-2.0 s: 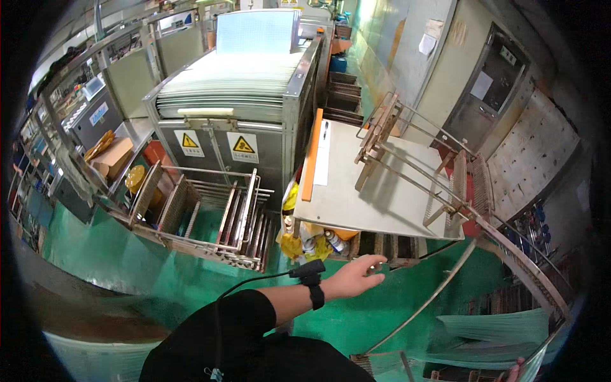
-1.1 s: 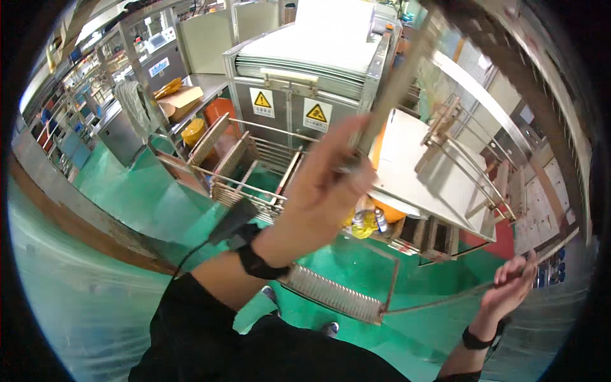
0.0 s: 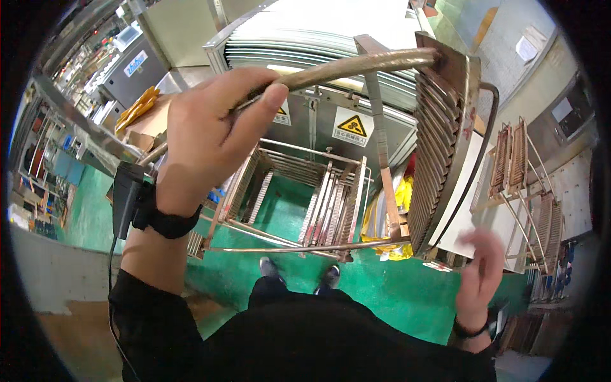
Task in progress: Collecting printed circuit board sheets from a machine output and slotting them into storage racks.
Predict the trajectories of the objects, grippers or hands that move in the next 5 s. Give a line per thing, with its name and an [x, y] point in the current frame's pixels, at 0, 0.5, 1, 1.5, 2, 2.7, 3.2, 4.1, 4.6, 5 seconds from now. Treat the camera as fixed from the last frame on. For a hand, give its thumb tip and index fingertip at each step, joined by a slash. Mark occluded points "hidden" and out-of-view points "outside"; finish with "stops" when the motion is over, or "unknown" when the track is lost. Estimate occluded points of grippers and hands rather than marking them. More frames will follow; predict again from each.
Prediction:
slotted metal rack with side handles: [315, 162] [282, 143] [294, 171] [297, 188] [300, 185] [290, 198] [287, 193] [273, 180] stops
left hand: [279, 91]/[274, 81] [266, 80]/[280, 67] [307, 99]/[297, 98] [322, 160]/[320, 148] [329, 156]/[324, 155] [312, 238]/[311, 233] [299, 270]/[295, 269] [193, 155]/[196, 163] [191, 162]/[192, 171] [201, 159]/[205, 163]
right hand: [464, 269]/[478, 226] [414, 230]/[406, 200] [396, 239]/[391, 217] [385, 241]/[381, 225] [384, 234]/[381, 218] [391, 236]/[387, 223] [390, 234]/[384, 223] [395, 219]/[393, 214] [356, 217]/[354, 215] [348, 220]/[353, 218]

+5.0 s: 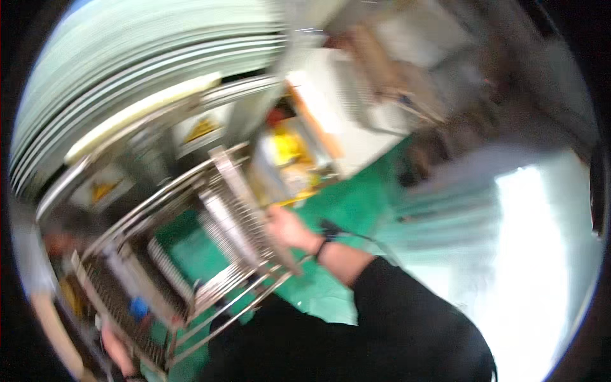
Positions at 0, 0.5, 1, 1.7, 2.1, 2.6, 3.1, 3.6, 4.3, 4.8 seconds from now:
slotted metal rack with side handles: [177, 258] [195, 242] [191, 260] [205, 251] [203, 259] [196, 262] [192, 253] [195, 256] [189, 254] [189, 254]
slotted metal rack with side handles: [181, 256] [181, 256] [181, 256] [181, 256] [203, 258] [199, 262] [195, 254] [198, 257] [195, 253] [195, 253]
left hand: [110, 310]/[113, 304] [104, 313]/[105, 307] [100, 322]/[116, 316] [129, 327]/[134, 326] [152, 324]/[152, 312] [161, 309]/[160, 300] [171, 292]/[157, 284] [165, 300]/[153, 288] [127, 293]/[122, 271] unknown
right hand: [282, 222]/[283, 216] [265, 199]/[273, 199] [288, 189]/[280, 197] [319, 175]/[307, 179] [279, 222]/[272, 216] [246, 233]/[244, 224] [239, 240]/[241, 231] [251, 234]/[252, 226] [359, 277]/[363, 276] [383, 294]/[384, 296]

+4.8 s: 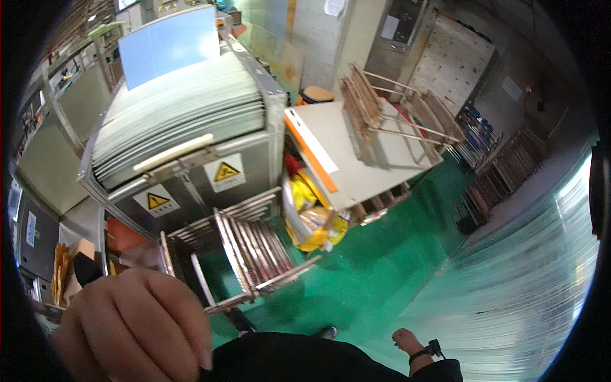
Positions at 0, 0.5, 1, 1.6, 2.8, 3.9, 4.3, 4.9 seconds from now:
rusty slotted metal rack: [401, 115] [401, 115] [401, 115] [401, 115] [398, 107] [376, 94] [370, 101] [360, 42]
right hand: [396, 338]/[398, 340] [439, 311]/[439, 309] [457, 330]/[456, 331] [479, 176]/[477, 175] [403, 92]/[395, 91] [342, 76]/[340, 79] [344, 75]/[339, 79] [334, 30]/[328, 29]

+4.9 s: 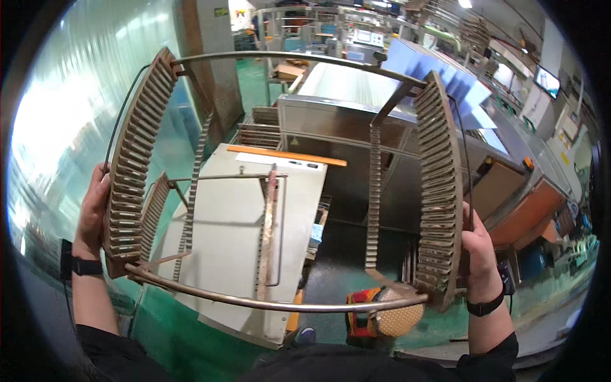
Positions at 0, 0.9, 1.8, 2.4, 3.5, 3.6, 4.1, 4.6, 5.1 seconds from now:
rusty slotted metal rack: [286, 186] [482, 229] [466, 255] [472, 252] hidden hidden hidden hidden hidden
rusty slotted metal rack with red mark: [210, 234] [210, 234] [210, 234] [210, 234] [212, 216] [209, 218] [234, 199] [234, 218] [232, 229]
blue perforated circuit board sheet: hidden hidden hidden hidden [391, 64] [389, 64] [382, 63] [384, 64] [319, 40]
left hand: [108, 174]/[121, 169] [394, 259]/[385, 250] [312, 329]/[297, 321] [185, 309]/[169, 296] [237, 267]/[229, 266] [239, 262]/[230, 260] [288, 214]/[284, 208] [304, 219]/[298, 214] [305, 213]/[299, 214]
right hand: [453, 233]/[443, 202] [513, 245]/[510, 240] [510, 245]/[510, 244] [473, 269]/[472, 265] [387, 80]/[399, 72] [387, 75]/[400, 68] [388, 70]/[398, 64] [393, 59]/[397, 62] [390, 38]/[391, 32]

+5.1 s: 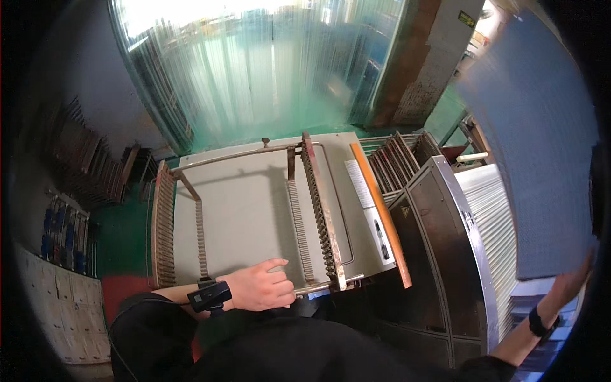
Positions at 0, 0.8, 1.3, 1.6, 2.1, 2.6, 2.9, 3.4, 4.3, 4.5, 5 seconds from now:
rusty slotted metal rack with red mark: [243, 224] [239, 234] [239, 234] [242, 228] [237, 229] [250, 239] [249, 243] [241, 233] [246, 231] [248, 232] [254, 232]
blue perforated circuit board sheet: [539, 153] [273, 91] [215, 83] [171, 91] [160, 108] [174, 102] [171, 106] [184, 106] [197, 97] [196, 93] [203, 88]
left hand: [290, 301]/[286, 296] [126, 99]/[127, 88] [119, 152]/[124, 143] [125, 157]/[132, 147] [124, 164]/[133, 152] [119, 164]/[126, 152] [117, 167]/[124, 157] [120, 165]/[126, 154] [127, 160]/[132, 154] [123, 160]/[129, 154] [130, 154]/[133, 147]

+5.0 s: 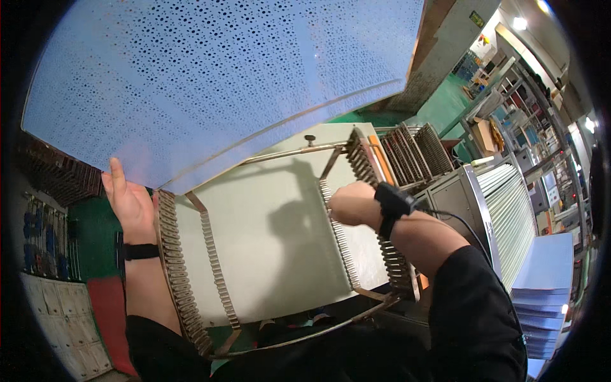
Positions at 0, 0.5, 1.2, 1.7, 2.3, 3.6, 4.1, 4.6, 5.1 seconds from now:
rusty slotted metal rack with red mark: [277, 244] [278, 241] [275, 248] [275, 246] [287, 246] [288, 255] stops
blue perforated circuit board sheet: [215, 62] [224, 73] [205, 81] [210, 75] [237, 77] [274, 90] [269, 92] [223, 110] [280, 102]
left hand: [111, 159]/[113, 147] [115, 156]/[118, 142] [114, 158]/[113, 147] [114, 158]/[113, 142] [117, 162]/[117, 148] [130, 157]/[132, 148] [126, 156]/[128, 148] [125, 159]/[124, 153] [126, 165]/[130, 161]
right hand: [333, 216]/[343, 212] [360, 331]/[355, 306] [293, 142]/[306, 132] [309, 138]/[299, 133] [364, 224]/[372, 220] [388, 127]/[387, 120] [388, 130]/[384, 132] [416, 125]/[415, 118] [403, 127]/[404, 127]

